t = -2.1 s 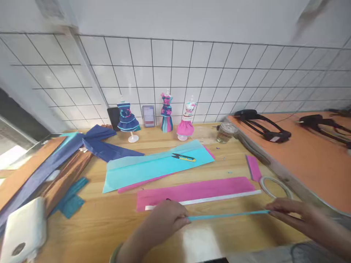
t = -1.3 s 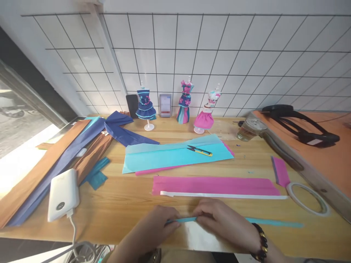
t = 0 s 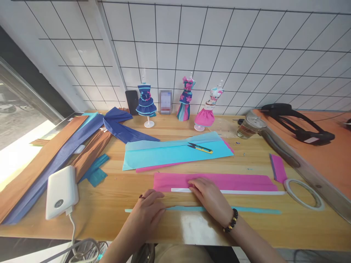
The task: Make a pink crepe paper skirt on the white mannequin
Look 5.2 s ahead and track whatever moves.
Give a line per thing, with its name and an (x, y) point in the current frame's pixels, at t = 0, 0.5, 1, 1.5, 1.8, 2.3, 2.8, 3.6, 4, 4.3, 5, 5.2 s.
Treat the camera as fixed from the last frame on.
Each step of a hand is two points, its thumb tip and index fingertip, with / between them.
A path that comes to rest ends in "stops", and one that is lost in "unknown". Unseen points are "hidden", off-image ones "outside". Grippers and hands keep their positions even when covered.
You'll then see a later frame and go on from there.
narrow light blue paper strip: (200, 209) (201, 208) (200, 206) (220, 209) (231, 213) (226, 213) (228, 214) (213, 208) (218, 209) (216, 209) (222, 213) (233, 219)
white tape backing strip: (228, 192) (210, 190) (208, 190) (224, 191) (222, 191) (222, 191) (224, 192) (240, 191) (242, 191) (234, 191) (229, 191) (229, 191)
left hand: (161, 207)/(165, 213) (161, 206)/(165, 211) (165, 204)/(168, 211) (162, 206)/(166, 211) (151, 207)/(154, 213) (155, 211)/(159, 216) (157, 212)/(163, 215) (159, 203)/(164, 207) (159, 205)/(164, 208) (160, 206)/(164, 211) (153, 199)/(155, 204) (151, 195)/(156, 199)
right hand: (191, 187)/(188, 185) (212, 187)/(207, 184) (212, 189)/(207, 186) (178, 205)/(176, 208) (188, 207)/(188, 214) (177, 196)/(177, 199) (173, 190)/(175, 192) (206, 186)/(214, 198) (221, 189)/(224, 191) (206, 197)/(201, 187) (177, 200)/(177, 208) (180, 195)/(181, 204)

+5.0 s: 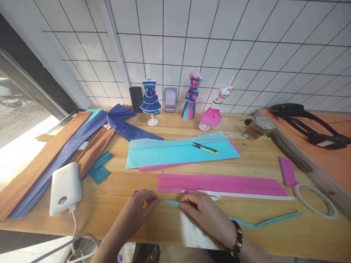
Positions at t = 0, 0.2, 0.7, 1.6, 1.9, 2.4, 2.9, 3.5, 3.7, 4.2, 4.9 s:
narrow light blue paper strip: (230, 218) (242, 226) (185, 195) (192, 193) stops
left hand: (156, 200)/(159, 204) (155, 196)/(160, 199) (156, 189)/(156, 179) (157, 188)/(153, 173) stops
right hand: (182, 202)/(182, 210) (185, 197)/(186, 206) (192, 192)/(190, 199) (198, 191)/(194, 191) stops

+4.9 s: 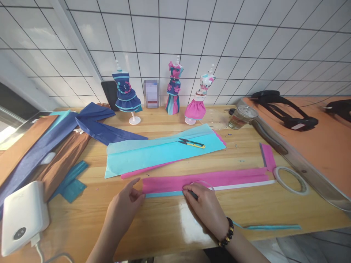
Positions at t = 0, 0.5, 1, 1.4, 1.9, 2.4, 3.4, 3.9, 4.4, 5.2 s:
narrow light blue paper strip: (180, 193) (180, 193) (180, 192) (180, 192) (180, 192) (180, 193) (193, 194) (204, 200) (214, 206) (219, 210)
white tape backing strip: (224, 187) (224, 187) (224, 187) (224, 187) (224, 187) (224, 187) (222, 187) (227, 186) (232, 184) (236, 184)
left hand: (143, 194)/(140, 179) (143, 193)/(140, 179) (142, 193)/(140, 180) (142, 193)/(140, 180) (142, 192)/(139, 177) (169, 206)/(173, 198) (183, 208)/(180, 194) (179, 191)/(179, 194) (183, 185)/(179, 192) (184, 186)/(179, 193)
right hand: (185, 190)/(182, 192) (185, 190)/(182, 192) (185, 189)/(183, 193) (186, 189)/(184, 194) (187, 189)/(184, 194) (186, 189)/(184, 194) (201, 191)/(193, 185) (213, 194)/(206, 186) (230, 192)/(222, 184) (256, 195)/(249, 189)

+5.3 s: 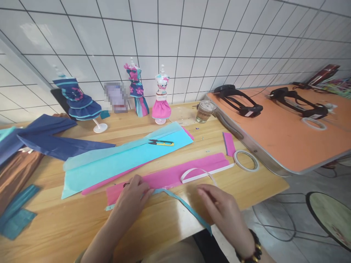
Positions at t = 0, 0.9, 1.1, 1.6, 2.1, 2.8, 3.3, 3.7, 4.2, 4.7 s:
narrow light blue paper strip: (185, 204) (176, 191) (175, 189) (175, 185) (175, 185) (175, 185) (175, 184) (181, 182) (185, 183) (184, 182)
white tape backing strip: (203, 172) (203, 172) (203, 172) (203, 172) (203, 172) (203, 172) (203, 172) (203, 172) (201, 167) (210, 169)
left hand: (151, 188)/(148, 197) (150, 191)/(150, 189) (150, 191)/(151, 190) (152, 189)/(151, 192) (150, 187)/(151, 192) (151, 187)/(151, 192) (160, 184)/(161, 186) (175, 179)/(175, 185) (177, 181)/(176, 186) (177, 182)/(179, 184)
right hand: (201, 191)/(196, 189) (179, 186)/(178, 190) (181, 185)/(178, 184) (181, 183)/(177, 183) (181, 181)/(180, 185) (181, 180)/(181, 185) (182, 181)/(181, 184) (187, 177)/(183, 181) (192, 176)/(185, 177) (211, 174)/(203, 169)

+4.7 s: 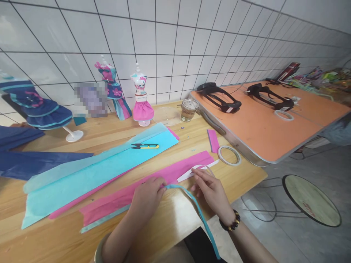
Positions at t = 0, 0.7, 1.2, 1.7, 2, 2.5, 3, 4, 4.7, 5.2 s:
narrow light blue paper strip: (170, 186) (170, 185) (170, 187) (169, 187) (169, 186) (170, 186) (170, 186) (170, 186) (169, 185) (150, 196)
white tape backing strip: (196, 169) (209, 166) (210, 163) stops
left hand: (163, 187)/(165, 189) (163, 185)/(165, 189) (162, 187)/(165, 189) (164, 188)/(165, 187) (164, 188)/(165, 187) (164, 187)/(165, 188) (164, 186)/(165, 189) (162, 187)/(164, 190) (163, 186)/(163, 189) (182, 178)/(183, 182)
right hand: (195, 175)/(189, 170) (220, 167)/(217, 163) (185, 194)/(184, 187) (185, 188)/(184, 187) (185, 180)/(182, 180) (188, 178)/(183, 172) (190, 176)/(184, 168) stops

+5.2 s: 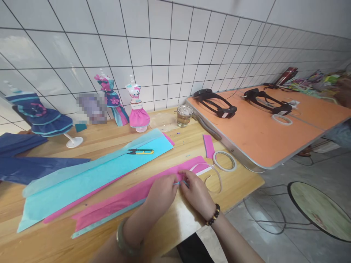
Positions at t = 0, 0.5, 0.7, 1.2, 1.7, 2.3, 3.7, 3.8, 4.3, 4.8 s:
white tape backing strip: (205, 167) (202, 168) (203, 167) (213, 167) (229, 164) (221, 164) (215, 162) stops
right hand: (184, 182)/(178, 172) (189, 177)/(183, 175) (192, 174)/(184, 175) (214, 167)/(208, 166) (234, 162)/(231, 160) (229, 174)/(228, 169) (219, 175)/(215, 166) (219, 172)/(215, 167) (219, 170)/(219, 166) (206, 174)/(209, 162)

